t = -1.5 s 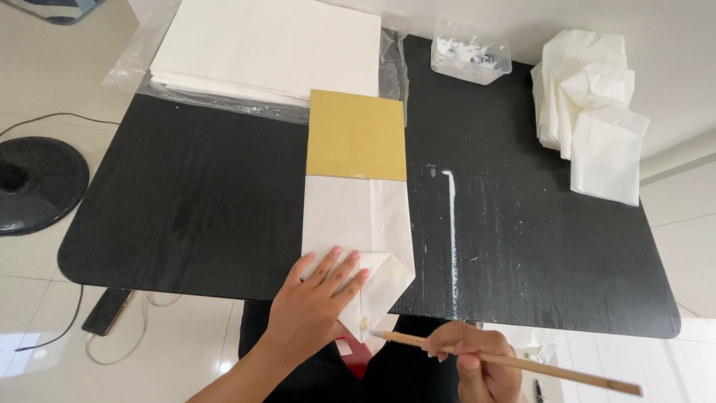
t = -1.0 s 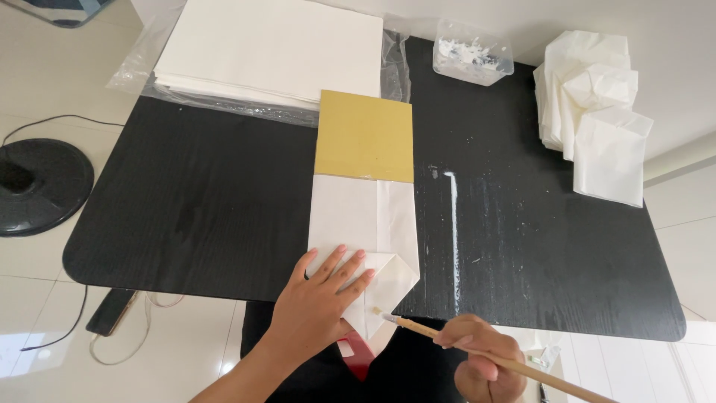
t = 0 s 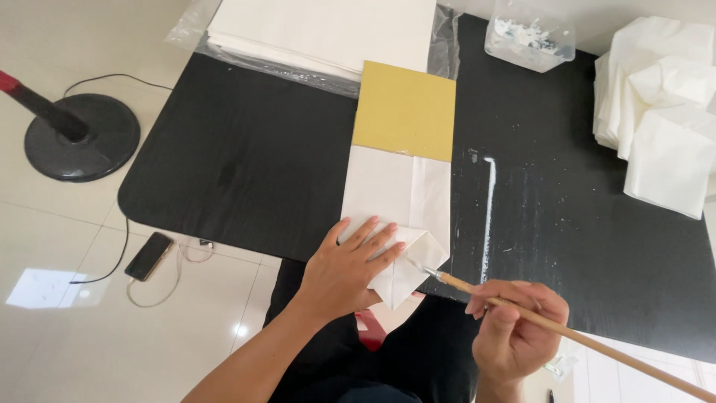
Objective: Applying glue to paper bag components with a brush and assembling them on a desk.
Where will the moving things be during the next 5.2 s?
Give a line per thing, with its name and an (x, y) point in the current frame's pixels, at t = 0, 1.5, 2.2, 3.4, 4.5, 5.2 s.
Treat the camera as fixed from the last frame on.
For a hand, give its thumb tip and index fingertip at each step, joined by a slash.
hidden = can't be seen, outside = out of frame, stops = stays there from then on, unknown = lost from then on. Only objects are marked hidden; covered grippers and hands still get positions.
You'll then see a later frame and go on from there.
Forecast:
wooden glue brush: (559, 329) (593, 324) (539, 348) (537, 357) (545, 360) (524, 348)
left hand: (381, 293)/(402, 246) (391, 290)/(405, 242) (386, 288)/(402, 241) (406, 290)/(402, 240) (379, 287)/(400, 243) (373, 286)/(399, 244)
right hand: (507, 307)/(518, 292) (517, 305)/(479, 285) (470, 320)/(454, 311) (503, 340)/(486, 322) (487, 333)/(470, 334) (474, 327)/(461, 311)

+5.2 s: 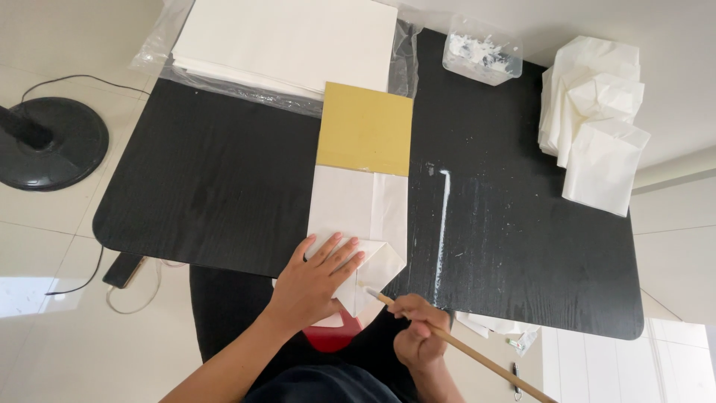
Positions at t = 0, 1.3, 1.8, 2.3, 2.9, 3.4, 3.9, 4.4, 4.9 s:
wooden glue brush: (461, 346) (449, 315) (462, 314) (437, 312) (463, 340) (444, 333) (457, 330) (469, 350) (458, 331)
left hand: (341, 293)/(362, 256) (336, 291)/(337, 252) (338, 291)/(335, 248) (343, 290)/(334, 248) (335, 288)/(333, 249) (335, 287)/(339, 246) (348, 293)/(347, 248) (362, 298)/(349, 248) (361, 300)/(349, 247)
right hand: (421, 330)/(413, 315) (410, 318)/(397, 316) (417, 312)/(402, 306) (393, 306)/(383, 300) (413, 326)/(403, 314) (399, 326)/(391, 320) (411, 330)/(399, 328) (419, 340)/(406, 334) (411, 328)/(401, 324)

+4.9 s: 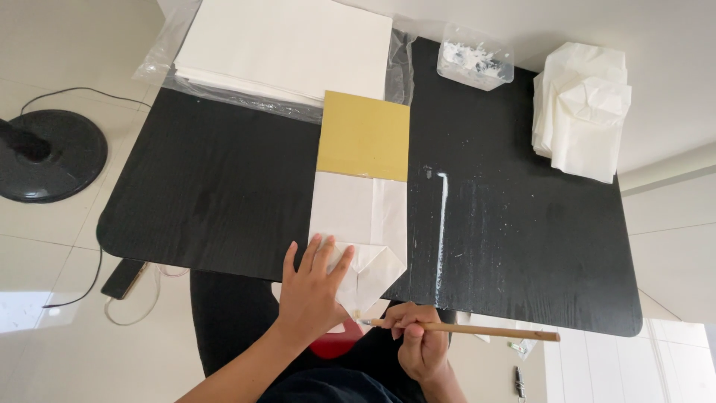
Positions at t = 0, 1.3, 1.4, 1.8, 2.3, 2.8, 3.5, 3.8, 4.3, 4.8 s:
wooden glue brush: (461, 329) (471, 333) (495, 346) (483, 354) (449, 337) (445, 322) (462, 308) (443, 306) (462, 324) (451, 319)
left hand: (363, 303)/(350, 250) (357, 300)/(351, 250) (353, 294)/(351, 250) (350, 302)/(351, 249) (349, 298)/(351, 250) (337, 294)/(346, 251) (340, 291)/(337, 250) stops
right hand: (415, 328)/(404, 324) (427, 330)/(416, 328) (443, 340)/(441, 335) (439, 340)/(426, 331) (407, 326)/(395, 322) (404, 320)/(392, 318) (419, 307)/(404, 308) (403, 305)/(390, 309) (413, 314)/(403, 310) (405, 312)/(397, 305)

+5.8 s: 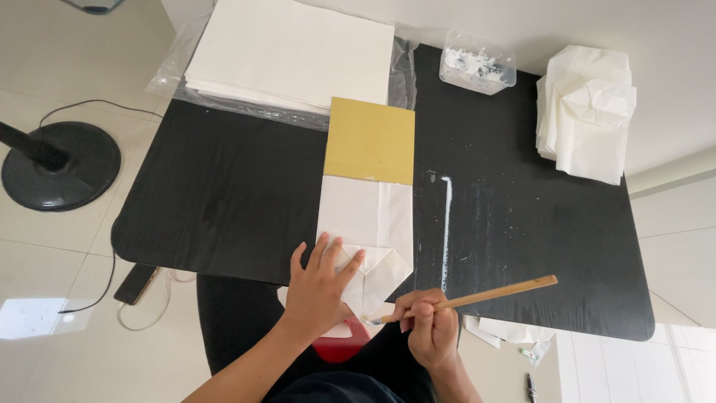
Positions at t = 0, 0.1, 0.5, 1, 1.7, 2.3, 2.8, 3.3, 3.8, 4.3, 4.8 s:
wooden glue brush: (463, 300) (492, 314) (456, 309) (465, 315) (469, 308) (482, 309) (491, 318) (477, 318) (450, 316) (441, 294) (445, 294)
left hand: (360, 304)/(362, 254) (359, 307)/(362, 254) (358, 305)/(361, 253) (375, 311)/(361, 253) (370, 311)/(362, 254) (361, 308)/(363, 254) (358, 304)/(358, 250) (347, 299)/(348, 251) (343, 299)/(345, 250) (344, 302)/(343, 245) (349, 312)/(342, 246)
right hand: (425, 302)/(412, 310) (442, 306)/(428, 308) (418, 308)/(403, 315) (424, 313)/(414, 318) (432, 310)/(416, 314) (443, 309)/(429, 315) (447, 313)/(432, 319) (426, 312)/(414, 312) (407, 307)/(398, 302) (402, 293)/(392, 298) (409, 295)/(396, 300)

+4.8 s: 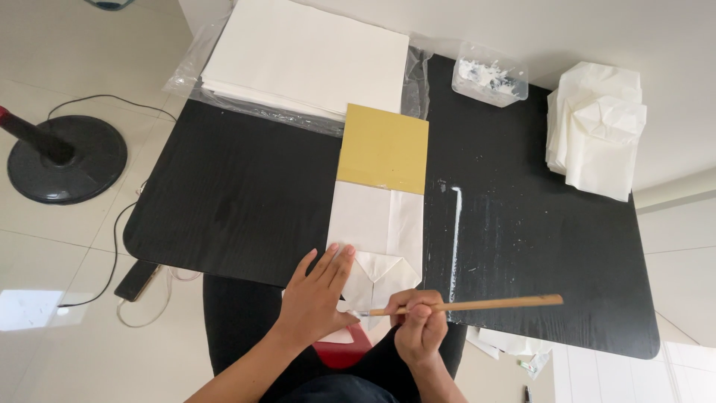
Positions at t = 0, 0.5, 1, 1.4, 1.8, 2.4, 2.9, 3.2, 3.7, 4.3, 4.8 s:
wooden glue brush: (459, 306) (490, 336) (489, 334) (471, 324) (509, 345) (512, 350) (525, 341) (543, 329) (566, 268) (556, 85) (520, 95)
left hand: (357, 319)/(354, 253) (359, 311)/(358, 252) (363, 313)/(360, 252) (364, 316)/(361, 252) (370, 315)/(364, 253) (377, 316)/(371, 258) (376, 316)/(372, 257) (392, 295)/(369, 247) (389, 277)/(367, 253) (387, 300)/(391, 261) (390, 305)/(394, 259)
right hand: (423, 306)/(408, 310) (444, 328)/(430, 324) (443, 321)/(429, 317) (430, 324)/(418, 330) (461, 328)/(443, 324) (467, 333)/(449, 326) (484, 329)/(462, 328) (500, 319)/(473, 316) (500, 255)/(497, 253) (534, 79)/(532, 76) (501, 98)/(517, 89)

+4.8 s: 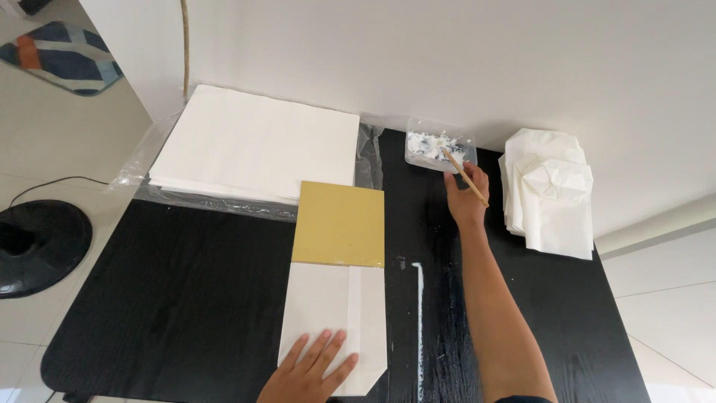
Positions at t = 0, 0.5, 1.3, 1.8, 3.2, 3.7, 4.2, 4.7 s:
white paper bag: (333, 327) (333, 352) outside outside (307, 386) (300, 393) (297, 380) (174, 365)
yellow cardboard template: (340, 226) (340, 226) (344, 310) (339, 316) (398, 371) (400, 367) (420, 359) (367, 301)
left hand: outside/(355, 355) outside/(353, 388) (323, 399)/(313, 357) outside/(310, 366) (308, 399)/(305, 396) (289, 393)/outside (271, 383)/(269, 378) (116, 395)/(107, 387)
right hand: (448, 174)/(463, 165) (381, 270)/(403, 253) outside/(353, 370) (363, 327)/(377, 294) (477, 390)/outside (477, 379)/(470, 390) (495, 366)/(489, 378) (387, 250)/(395, 254)

